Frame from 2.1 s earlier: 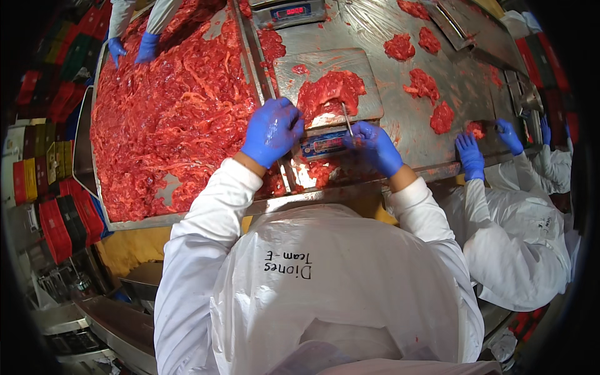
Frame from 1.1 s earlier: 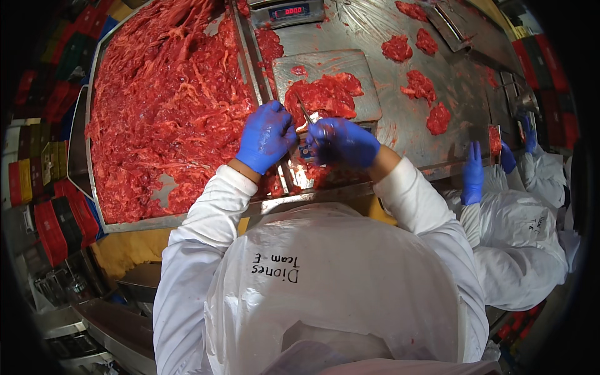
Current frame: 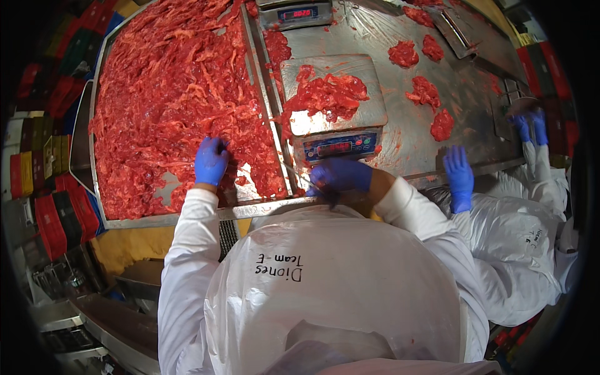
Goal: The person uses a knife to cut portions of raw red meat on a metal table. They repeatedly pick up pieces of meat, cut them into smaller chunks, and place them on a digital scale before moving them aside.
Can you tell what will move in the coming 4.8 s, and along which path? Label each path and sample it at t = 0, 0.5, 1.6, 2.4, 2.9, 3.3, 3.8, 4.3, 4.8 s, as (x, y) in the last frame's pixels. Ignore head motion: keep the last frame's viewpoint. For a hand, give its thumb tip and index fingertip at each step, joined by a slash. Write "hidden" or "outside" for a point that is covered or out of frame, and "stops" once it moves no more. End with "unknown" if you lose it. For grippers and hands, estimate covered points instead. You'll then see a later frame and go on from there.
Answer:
metal scissors: (302, 180) (334, 128) (401, 127) (417, 117) (424, 112) (404, 140) (373, 164) (365, 164) (384, 168)
raw red meat portion: (326, 96) (331, 96) (334, 99) (345, 107) (407, 108) (407, 111) hidden hidden hidden
raw red meat portion: hidden hidden hidden hidden hidden (271, 192) (323, 108) (318, 100) (318, 100)
left hand: (226, 151)/(223, 145) (285, 119)/(279, 114) (229, 114)/(215, 90) (351, 123)/(346, 86) (262, 146)/(248, 133) (266, 209)/(262, 194) (302, 120)/(303, 101) (268, 205)/(271, 197) (251, 109)/(250, 101)
right hand: (317, 189)/(320, 186) (337, 139)/(333, 154) (387, 147)/(372, 134) (333, 114)/(348, 85) (400, 119)/(412, 110) (397, 142)/(396, 150) (369, 177)/(370, 169) (358, 183)/(366, 168) (369, 179)/(373, 168)

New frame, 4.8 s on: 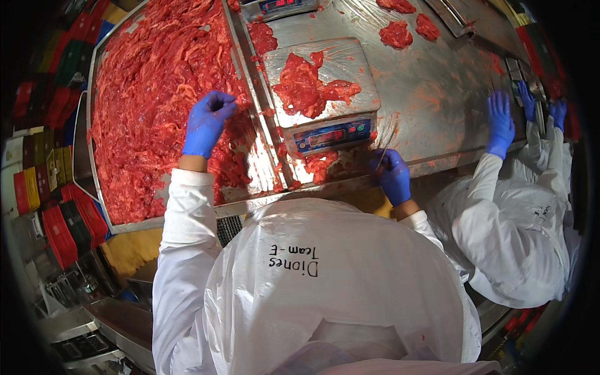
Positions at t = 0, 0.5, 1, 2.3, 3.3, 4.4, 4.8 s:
metal scissors: (383, 155) (353, 118) (318, 132) (339, 121) (296, 115) (301, 170) (310, 144)
raw red meat portion: (309, 87) (322, 86) (318, 88) (325, 86) stops
left hand: (240, 103)/(239, 95) (292, 114)/(285, 112) (283, 123)/(280, 120) (282, 122)/(280, 119) (282, 152)/(282, 150) (254, 138)/(255, 128) (249, 146)/(249, 136)
right hand: (368, 166)/(372, 155) (352, 135)/(347, 141) (322, 147)/(319, 148) (339, 133)/(337, 141) (302, 126)/(304, 131) (314, 185)/(316, 182) (309, 176)/(306, 161)

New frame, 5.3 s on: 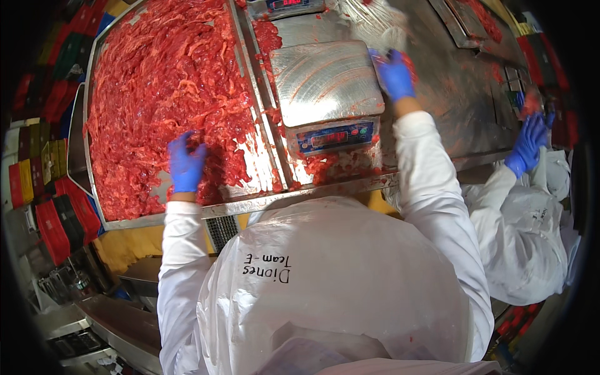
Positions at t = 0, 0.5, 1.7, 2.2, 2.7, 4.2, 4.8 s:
metal scissors: (378, 60) (374, 154) (367, 158) (314, 144) (315, 128) (408, 100) (363, 154)
raw red meat portion: (406, 67) (421, 87) hidden hidden hidden hidden hidden
raw red meat portion: hidden (251, 149) (320, 87) (320, 87) (320, 87) (423, 86) (425, 89)
left hand: (204, 147)/(190, 135) (247, 159)/(243, 148) (266, 159)/(268, 154) (293, 116)/(288, 110) (293, 118)/(286, 113) (176, 176)/(166, 172) (258, 128)/(243, 116)
right hand: (367, 61)/(386, 52) (361, 170)/(369, 146) (353, 168)/(368, 150) (320, 170)/(321, 157) (319, 139)/(313, 139) (389, 90)/(404, 82) (351, 167)/(361, 153)

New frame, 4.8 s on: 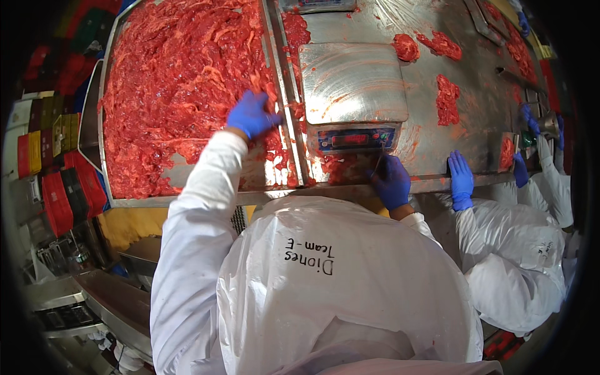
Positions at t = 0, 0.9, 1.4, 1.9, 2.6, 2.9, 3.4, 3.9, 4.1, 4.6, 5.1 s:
metal scissors: (381, 159) (379, 156) (376, 158) (407, 154) (329, 145) (362, 143) (302, 114) (337, 135) (349, 142) (370, 157) (367, 143)
raw red meat portion: hidden (353, 82) (350, 84) (350, 84) (350, 84) (350, 84) (356, 85) (438, 95) stops
left hand: (278, 121)/(264, 107) (325, 86)/(330, 65) (281, 192)/(287, 186) (254, 104)/(253, 102) (298, 108)/(296, 84) (289, 89)/(287, 59) (266, 94)/(266, 82) (245, 75)/(245, 65) (237, 32)/(237, 22) (259, 59)/(257, 57) (259, 140)/(253, 135)
right hand: (367, 171)/(378, 158) (367, 171)/(377, 159) (366, 171)/(377, 160) (390, 161)/(393, 156) (343, 159)/(344, 157) (364, 153)/(361, 156) (296, 128)/(306, 86) (378, 169)/(385, 164) (364, 183)/(373, 172) (364, 183)/(374, 172) (357, 169)/(369, 152)

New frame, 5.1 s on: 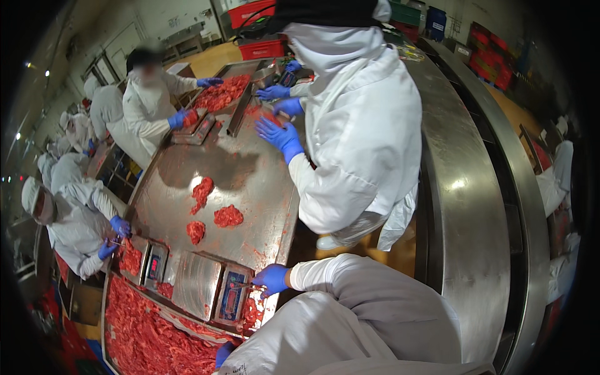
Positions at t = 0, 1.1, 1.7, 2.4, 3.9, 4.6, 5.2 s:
metal scissors: (247, 285) (270, 292) (224, 280) (221, 296) (250, 283) (253, 281) (226, 272)
raw red meat portion: hidden (187, 309) (194, 289) (198, 281) stops
left hand: (234, 346)/(230, 348) (184, 308)/(181, 305) (186, 312)/(179, 307) (212, 306)/(211, 305) (213, 331)/(207, 327) (233, 352)/(229, 351) (198, 324)/(182, 320)
right hand: (264, 298)/(256, 284) (270, 293)/(267, 284) (224, 283)/(228, 285) (230, 300)/(232, 299) (261, 282)/(252, 280) (269, 277)/(261, 277) (227, 278)/(223, 274)

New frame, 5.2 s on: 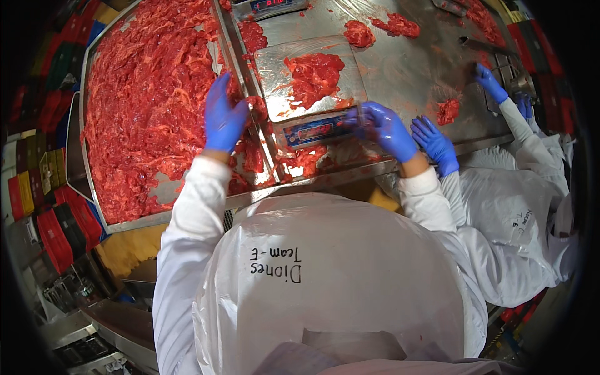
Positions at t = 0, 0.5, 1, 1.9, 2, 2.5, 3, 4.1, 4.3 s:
metal scissors: (360, 114) (278, 92) (349, 145) (346, 144) (346, 144) (345, 153) (335, 46) (356, 131) (326, 147)
raw red meat portion: (314, 77) (329, 77) (397, 65) hidden hidden hidden hidden hidden hidden
raw red meat portion: hidden hidden hidden (261, 116) (264, 126) (316, 73) (297, 77) (299, 89) (299, 89)
left hand: (243, 103)/(231, 80) (243, 94)/(241, 78) (203, 137)/(182, 129) (251, 146)/(254, 142) (253, 126)/(255, 123) (250, 126)/(246, 110) (280, 97)/(277, 88) (231, 148)/(227, 141) (238, 167)/(235, 161)
right hand: (354, 121)/(350, 109) (283, 109)/(285, 78) (351, 158)/(360, 151) (341, 162)/(349, 152) (342, 161)/(351, 154) (342, 166)/(352, 156) (319, 66)/(330, 51) (351, 141)/(345, 134) (325, 158)/(324, 147)

